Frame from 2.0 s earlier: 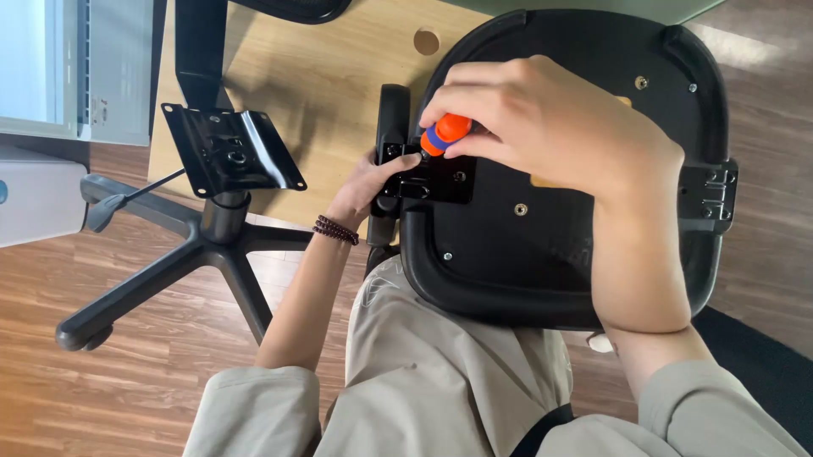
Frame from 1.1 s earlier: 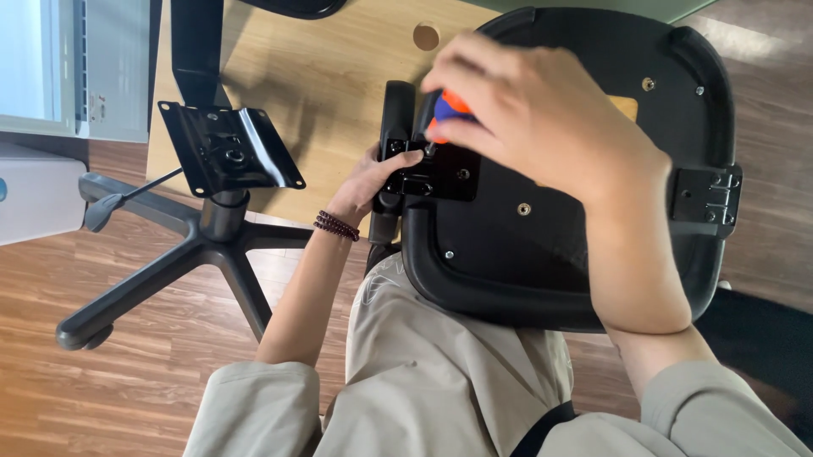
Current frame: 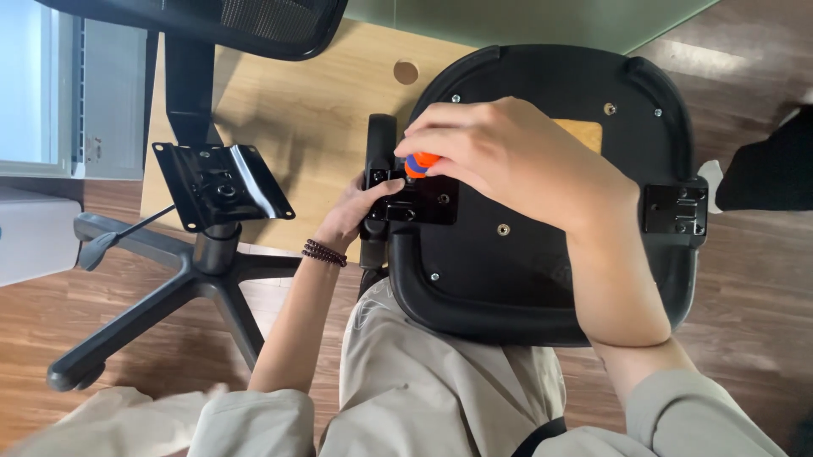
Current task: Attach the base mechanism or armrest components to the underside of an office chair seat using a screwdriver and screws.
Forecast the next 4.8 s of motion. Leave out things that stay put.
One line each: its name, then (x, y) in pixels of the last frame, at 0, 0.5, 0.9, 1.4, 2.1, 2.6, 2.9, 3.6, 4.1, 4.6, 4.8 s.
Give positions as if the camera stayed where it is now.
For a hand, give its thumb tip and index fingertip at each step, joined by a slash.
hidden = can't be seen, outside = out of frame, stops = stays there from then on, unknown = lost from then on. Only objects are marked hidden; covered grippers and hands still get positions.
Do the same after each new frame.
orange and blue screwdriver: (418, 164) (431, 155) (431, 156) (434, 161) (426, 168) (428, 165) (423, 164) (428, 146) (428, 154) (444, 135) (442, 135)
left hand: (398, 183)/(396, 171) (401, 180)/(398, 170) (401, 176)/(397, 170) (401, 176)/(399, 171) (397, 175)/(395, 168) (395, 175)/(395, 169) (395, 175)/(395, 171) (404, 174)/(402, 166) (405, 173)/(397, 165) (403, 170)/(395, 164) (394, 158)/(396, 162)
right hand: (429, 172)/(409, 148) (450, 178)/(416, 137) (433, 171)/(425, 142) (432, 193)/(442, 149) (432, 188)/(428, 149) (425, 185)/(422, 140) (417, 184)/(419, 139) (415, 146)/(441, 114) (422, 152)/(439, 108) (439, 126)/(450, 90) (437, 124)/(451, 88)

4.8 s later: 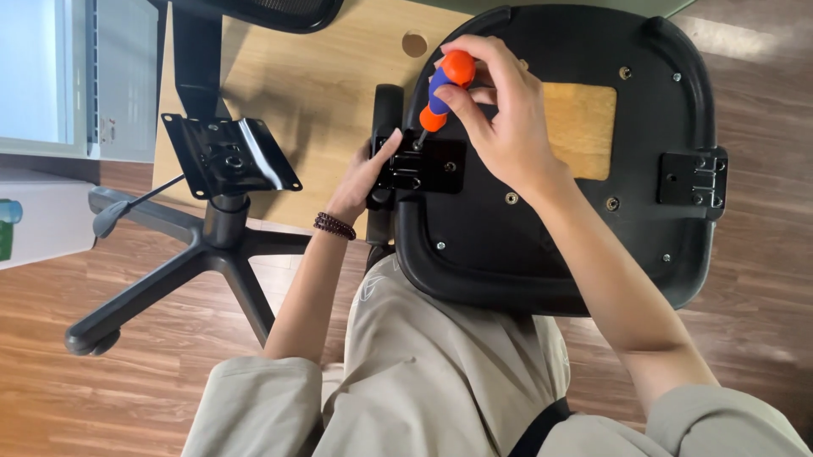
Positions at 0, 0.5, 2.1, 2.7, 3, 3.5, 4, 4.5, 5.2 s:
orange and blue screwdriver: (441, 98) (441, 99) (417, 119) (547, 149) (604, 162) (565, 226) (534, 249) (513, 250) (526, 276)
black chair seat with armrests: (556, 161) (558, 159) (558, 157) (552, 152) (546, 146) (548, 131) (550, 152) (567, 198) (565, 185)
left hand: (396, 133)/(399, 140) (392, 129)/(399, 139) (397, 131)/(403, 139) (393, 129)/(395, 119) (392, 117)/(397, 113) (402, 76)/(408, 70) (394, 48)/(390, 51) (492, 264)/(503, 235) (484, 245)/(502, 216)
right hand: (436, 87)/(449, 47) (442, 79)/(454, 49) (411, 135)/(400, 98) unknown

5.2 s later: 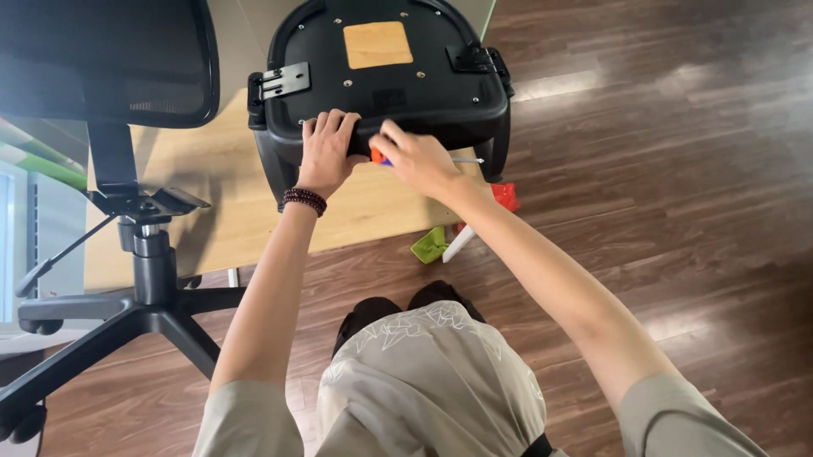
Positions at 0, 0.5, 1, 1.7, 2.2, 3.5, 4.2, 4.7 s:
orange and blue screwdriver: (400, 157) (420, 174) (435, 189) (425, 190) (425, 188) (332, 11) (315, 65) (320, 67)
black chair seat with armrests: (384, 72) (386, 75) (382, 74) (377, 53) (382, 75) (367, 14) outside outside
left hand: (365, 159)/(357, 116) (366, 153)/(360, 109) (363, 149)/(355, 105) (359, 144)/(350, 99) (361, 154)/(353, 111) (328, 96)/(327, 87) (357, 80)/(359, 48) (330, 107)/(352, 82)
right hand: (388, 162)/(376, 142) (408, 187)/(401, 163) (426, 190)/(432, 187) (418, 189)/(421, 190) (421, 198)/(425, 190) (323, 32)/(333, 19) (303, 74)/(305, 63) (310, 72)/(312, 61)

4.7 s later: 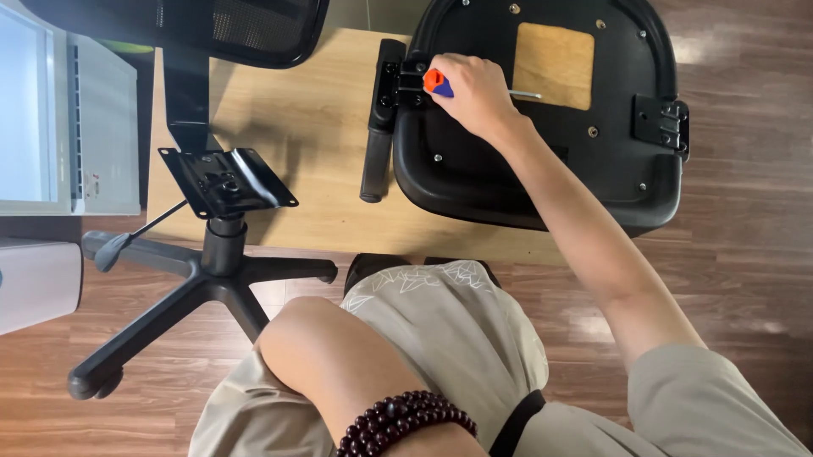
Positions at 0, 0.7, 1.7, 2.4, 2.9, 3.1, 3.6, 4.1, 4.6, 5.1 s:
orange and blue screwdriver: (445, 88) (441, 103) (444, 119) (465, 117) (509, 93) (543, 85) (532, 63) (526, 56) (490, 72) (484, 74)
left hand: (528, 350)/(550, 295) (574, 335)/(611, 291) (423, 121)/(419, 106) (435, 125)/(427, 113) (427, 128)/(428, 119) (431, 128)/(430, 118) (432, 129)/(431, 119) (430, 129)/(434, 117) (417, 128)/(426, 99) (420, 124)/(431, 103)
right hand: (431, 89)/(438, 79) (425, 106)/(432, 98) (436, 126)/(439, 110) (449, 126)/(446, 109) (491, 68)/(499, 59) (543, 58)/(547, 60) (550, 42)/(554, 35) (547, 42)/(543, 21) (508, 63)/(500, 38) (484, 73)/(490, 38)

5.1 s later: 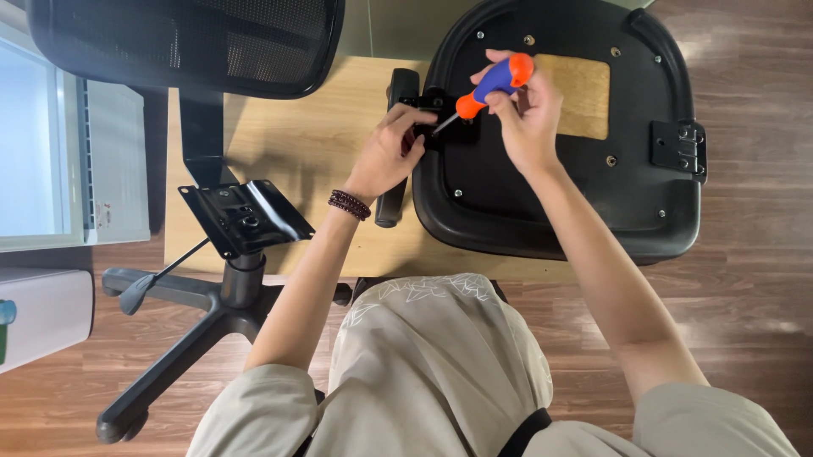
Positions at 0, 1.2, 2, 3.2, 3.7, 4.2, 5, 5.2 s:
orange and blue screwdriver: (486, 90) (457, 89) (453, 86) (460, 100) (440, 99) (446, 98) (453, 122) (469, 125)
left hand: (423, 139)/(434, 118) (460, 108)/(467, 51) (457, 99)/(456, 40) (431, 127)/(432, 123) (423, 129)/(428, 126) (422, 137)/(429, 129) (424, 142)/(430, 134) (422, 146)/(428, 136)
right hand: (486, 90)/(492, 54) (467, 97)/(470, 47) (452, 108)/(443, 92) (456, 118)/(457, 94) (443, 119)/(445, 77) (439, 114)/(436, 65) (458, 134)/(437, 95) (457, 145)/(463, 97)

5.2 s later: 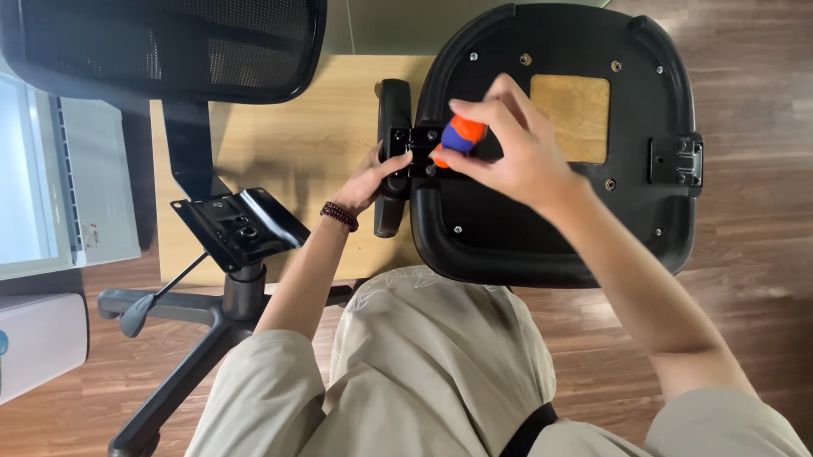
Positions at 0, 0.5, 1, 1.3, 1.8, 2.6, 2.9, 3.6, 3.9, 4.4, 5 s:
orange and blue screwdriver: (455, 142) (441, 142) (433, 153) (433, 143) (448, 134) (444, 132) (428, 146) (438, 149) (429, 145) (445, 141) (440, 144)
right hand: (444, 162)/(447, 114) (440, 152)/(435, 112) (424, 170)/(409, 131) (444, 158)/(404, 113) (442, 157)/(427, 101) (440, 153)/(430, 92) (431, 164)/(417, 117) (451, 160)/(419, 121) (430, 164)/(412, 122) (441, 162)/(413, 111) (436, 153)/(429, 97)

